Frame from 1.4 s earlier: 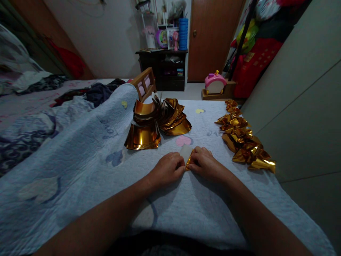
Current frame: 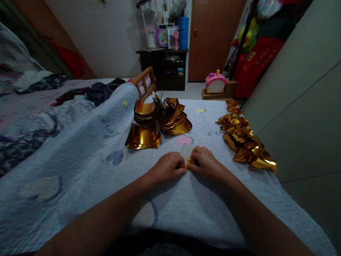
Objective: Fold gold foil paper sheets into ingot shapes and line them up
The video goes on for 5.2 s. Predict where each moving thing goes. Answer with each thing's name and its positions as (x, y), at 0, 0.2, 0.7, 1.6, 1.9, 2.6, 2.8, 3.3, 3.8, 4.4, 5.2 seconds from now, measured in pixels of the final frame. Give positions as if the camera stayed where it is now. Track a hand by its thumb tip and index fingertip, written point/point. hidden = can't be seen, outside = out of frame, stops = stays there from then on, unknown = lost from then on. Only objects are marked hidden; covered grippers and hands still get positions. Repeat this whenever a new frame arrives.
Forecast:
gold foil paper sheet: (187, 159) (187, 159) (188, 160) (188, 160) (189, 160) (189, 160) (189, 160) (191, 159) (187, 156) (182, 150) (186, 161)
left hand: (184, 170)/(182, 172) (184, 171)/(183, 171) (186, 169)/(183, 170) (189, 168)/(187, 167) (189, 169)/(188, 166) (188, 170)/(188, 166) (188, 169)/(188, 166) (190, 167)/(188, 166) (188, 167)/(187, 139) (190, 156)/(175, 133) (186, 155)/(181, 151)
right hand: (190, 163)/(193, 167) (190, 163)/(192, 167) (190, 163)/(193, 167) (189, 164)/(189, 164) (188, 165)/(190, 162) (189, 162)/(190, 155) (192, 162)/(190, 154) (196, 152)/(196, 152) (193, 156)/(194, 155) (187, 153)/(188, 155) (190, 157)/(189, 149)

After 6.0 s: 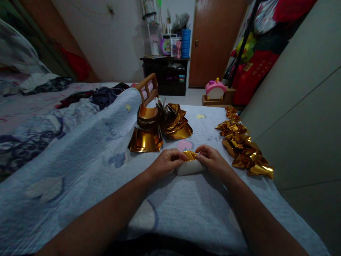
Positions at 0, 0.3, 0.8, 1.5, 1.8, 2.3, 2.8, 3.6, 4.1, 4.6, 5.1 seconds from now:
gold foil paper sheet: (189, 163) (189, 162) (188, 155) (186, 155) (184, 162) (183, 159) stops
left hand: (184, 163)/(188, 161) (183, 162)/(188, 162) (183, 153)/(184, 152) (185, 156)/(186, 153) (184, 160)/(187, 158) (184, 157)/(184, 156) (178, 164)/(180, 163) (176, 167)/(180, 166) (176, 162)/(180, 166) (178, 167)/(180, 165) (178, 167)/(179, 166)
right hand: (195, 157)/(196, 154) (194, 155)/(200, 155) (200, 160)/(195, 147) (193, 162)/(188, 160) (190, 171)/(186, 170) (185, 170)/(182, 171) (182, 169)/(180, 171) (185, 163)/(185, 166) stops

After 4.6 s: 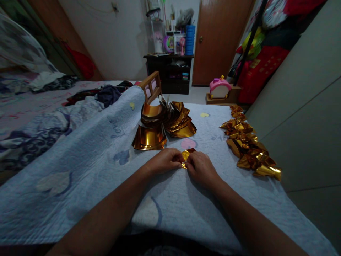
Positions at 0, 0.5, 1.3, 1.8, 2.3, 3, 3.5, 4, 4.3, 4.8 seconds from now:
gold foil paper sheet: (185, 157) (185, 157) (185, 158) (188, 159) (189, 158) (190, 159) (189, 149) (192, 151) (191, 154) (190, 156)
left hand: (181, 165)/(183, 164) (181, 166)/(183, 164) (183, 167)/(183, 165) (182, 167)/(183, 165) (181, 166)/(183, 165) (189, 169)/(187, 162) (192, 157)/(187, 150) (189, 159)/(191, 149) (191, 160)/(189, 151) (191, 161)/(183, 144)
right hand: (188, 162)/(188, 165) (188, 162)/(188, 165) (185, 163)/(188, 160) (191, 164)/(192, 153) (196, 156)/(196, 150) (195, 153)/(194, 150) (189, 159)/(193, 149) (194, 158)/(196, 147) stops

